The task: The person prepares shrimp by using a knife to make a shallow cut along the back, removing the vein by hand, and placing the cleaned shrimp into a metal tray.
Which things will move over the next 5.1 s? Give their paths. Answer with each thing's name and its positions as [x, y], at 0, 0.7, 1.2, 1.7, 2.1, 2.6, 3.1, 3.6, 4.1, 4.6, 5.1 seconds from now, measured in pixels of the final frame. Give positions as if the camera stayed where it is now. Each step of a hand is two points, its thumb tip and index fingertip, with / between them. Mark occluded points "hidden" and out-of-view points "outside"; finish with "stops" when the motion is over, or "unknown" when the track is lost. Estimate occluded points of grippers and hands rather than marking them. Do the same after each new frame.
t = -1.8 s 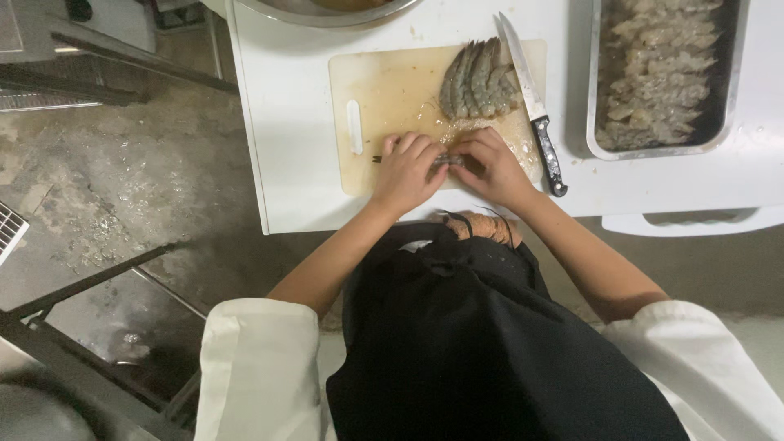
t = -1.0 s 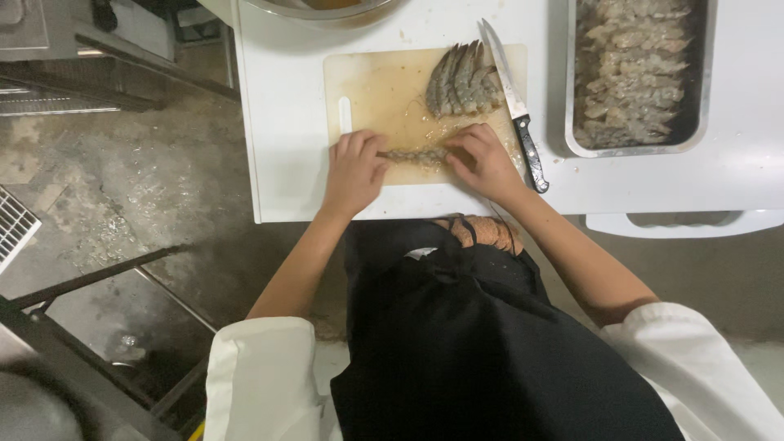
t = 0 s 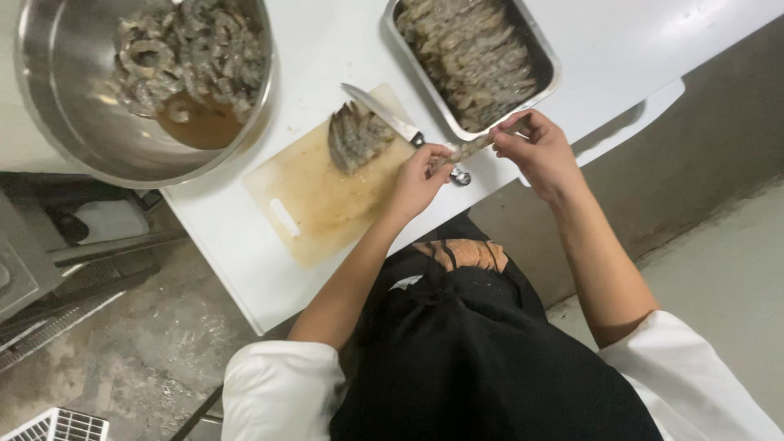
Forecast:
raw grey shrimp: [473, 146] [497, 119] [484, 124] [506, 109] stops
raw grey shrimp: hidden hidden hidden hidden [347, 160] [338, 210] [340, 209] [338, 209] [339, 207] [336, 210] [328, 212]
left hand: [450, 168]/[447, 155] [481, 133]/[475, 121] [491, 130]/[484, 119] [384, 155]/[394, 133] [335, 181]/[333, 153] [335, 222]/[328, 208] [343, 216]/[336, 207] [343, 213]/[337, 207] [346, 213]/[341, 207] [338, 218]/[331, 210] [329, 223]/[321, 213]
right hand: [498, 136]/[503, 126] [526, 107]/[531, 96] [507, 122]/[508, 112] [452, 143]/[446, 132] [361, 169]/[352, 153] [352, 214]/[342, 201] [349, 214]/[340, 200] [350, 214]/[342, 204] [350, 213]/[346, 203] [342, 216]/[336, 204] [335, 219]/[329, 207]

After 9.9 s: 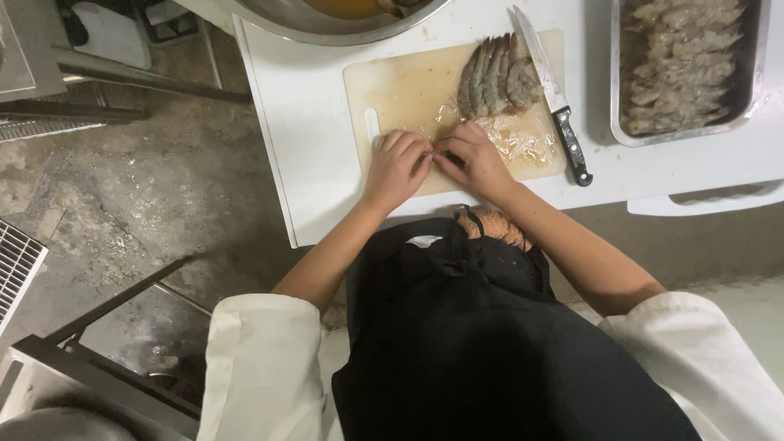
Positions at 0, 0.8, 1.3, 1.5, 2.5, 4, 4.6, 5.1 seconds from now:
raw grey shrimp: [430, 152] [438, 151] [439, 151] [438, 151] [440, 150] [416, 159] [414, 162] [618, 132]
left hand: [429, 158]/[426, 149] [439, 158]/[436, 152] [440, 161]/[439, 146] [448, 159]/[444, 149] [442, 160]/[440, 153] [417, 168]/[413, 157] [416, 172]/[412, 158] [582, 152]/[591, 125]
right hand: [438, 161]/[440, 149] [448, 162]/[449, 149] [452, 164]/[454, 148] [456, 164]/[457, 149] [451, 164]/[453, 152] [426, 170]/[429, 160] [421, 175]/[425, 159] [665, 132]/[693, 107]

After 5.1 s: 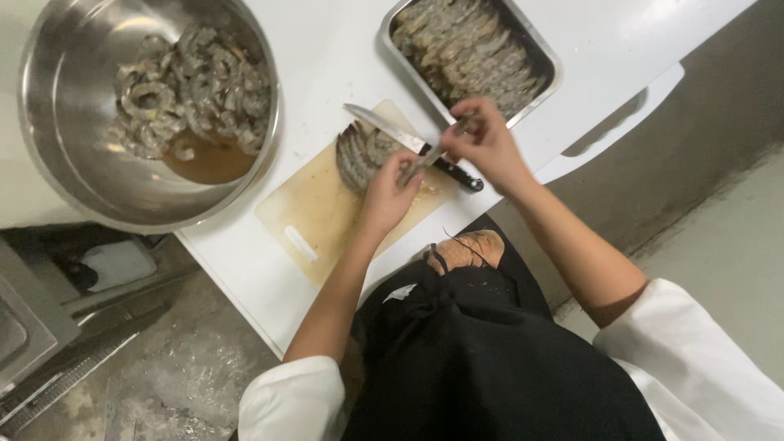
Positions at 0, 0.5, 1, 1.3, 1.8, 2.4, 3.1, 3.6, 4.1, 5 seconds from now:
raw grey shrimp: [434, 152] [483, 102] [464, 104] [464, 104] hidden hidden hidden hidden hidden hidden
raw grey shrimp: [380, 146] [380, 146] [360, 155] [343, 166] [337, 207] [349, 209] [350, 209] [343, 215] [338, 218] [332, 215]
left hand: [420, 179]/[413, 157] [475, 116]/[466, 101] [321, 170]/[318, 158] [325, 192]/[309, 175] [319, 228]/[308, 215] [329, 223]/[322, 217] [331, 220]/[324, 214] [323, 228]/[315, 223] [319, 233]/[311, 226] [315, 231]/[308, 226]
right hand: [446, 144]/[454, 116] [510, 85]/[514, 73] [370, 172]/[358, 161] [346, 176]/[339, 166] [332, 218]/[320, 205] [335, 220]/[327, 211] [337, 218]/[330, 211] [328, 225]/[320, 218] [325, 231]/[318, 222] [322, 228]/[316, 221]

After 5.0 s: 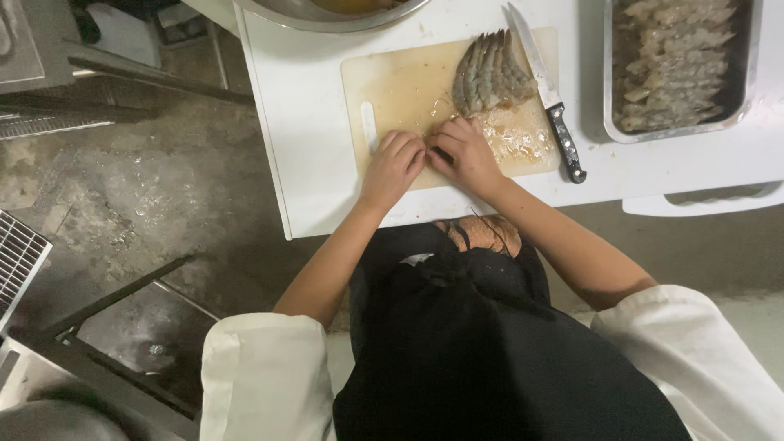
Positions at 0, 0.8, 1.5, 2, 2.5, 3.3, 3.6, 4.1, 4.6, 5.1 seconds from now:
raw grey shrimp: [425, 147] [435, 153] [435, 157] [434, 157] [429, 158] [593, 95] [669, 57] [668, 59] [668, 59] hidden
raw grey shrimp: [517, 72] [517, 72] [517, 72] [517, 72] [517, 72] hidden hidden [492, 87] [485, 127] [444, 146]
left hand: [422, 156]/[420, 147] [431, 162]/[429, 154] [434, 164]/[430, 155] [441, 166]/[437, 151] [415, 169]/[414, 147] [552, 119]/[553, 97] [635, 63]/[630, 39] [435, 88]/[438, 80] [469, 152]/[466, 122] [435, 166]/[431, 144]
right hand: [431, 158]/[432, 147] [441, 165]/[442, 154] [444, 168]/[444, 157] [449, 169]/[451, 155] [456, 170]/[457, 144] [627, 95]/[642, 77] [711, 58]/[744, 39] [515, 110]/[505, 91] [494, 143]/[492, 148] [455, 167]/[454, 146]

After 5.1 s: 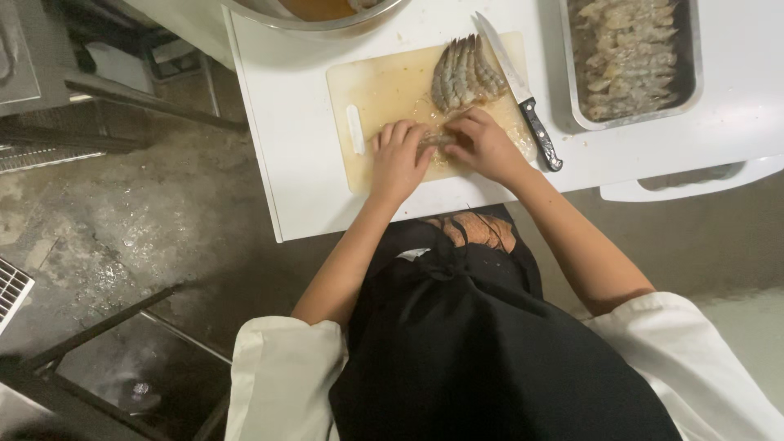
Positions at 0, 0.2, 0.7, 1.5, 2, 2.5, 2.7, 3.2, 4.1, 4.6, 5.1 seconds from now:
raw grey shrimp: [436, 138] [440, 140] [443, 143] [440, 143] [436, 144] [434, 144] [433, 144] [424, 144] [420, 150] [427, 147] [431, 146]
left hand: [430, 151]/[426, 130] [438, 150]/[436, 135] [440, 154]/[437, 142] [434, 156]/[432, 144] [432, 154]/[430, 145] [430, 154]/[429, 145] [429, 154]/[427, 141] [421, 155]/[418, 147] [418, 158]/[415, 148] [425, 157]/[422, 151] [431, 156]/[428, 147]
right hand: [449, 151]/[448, 131] [450, 150]/[448, 134] [450, 154]/[449, 140] [451, 153]/[450, 139] [439, 156]/[439, 143] [439, 156]/[440, 143] [437, 156]/[438, 142] [427, 155]/[427, 145] [428, 159]/[429, 146] [432, 158]/[433, 148] [438, 158]/[438, 147]

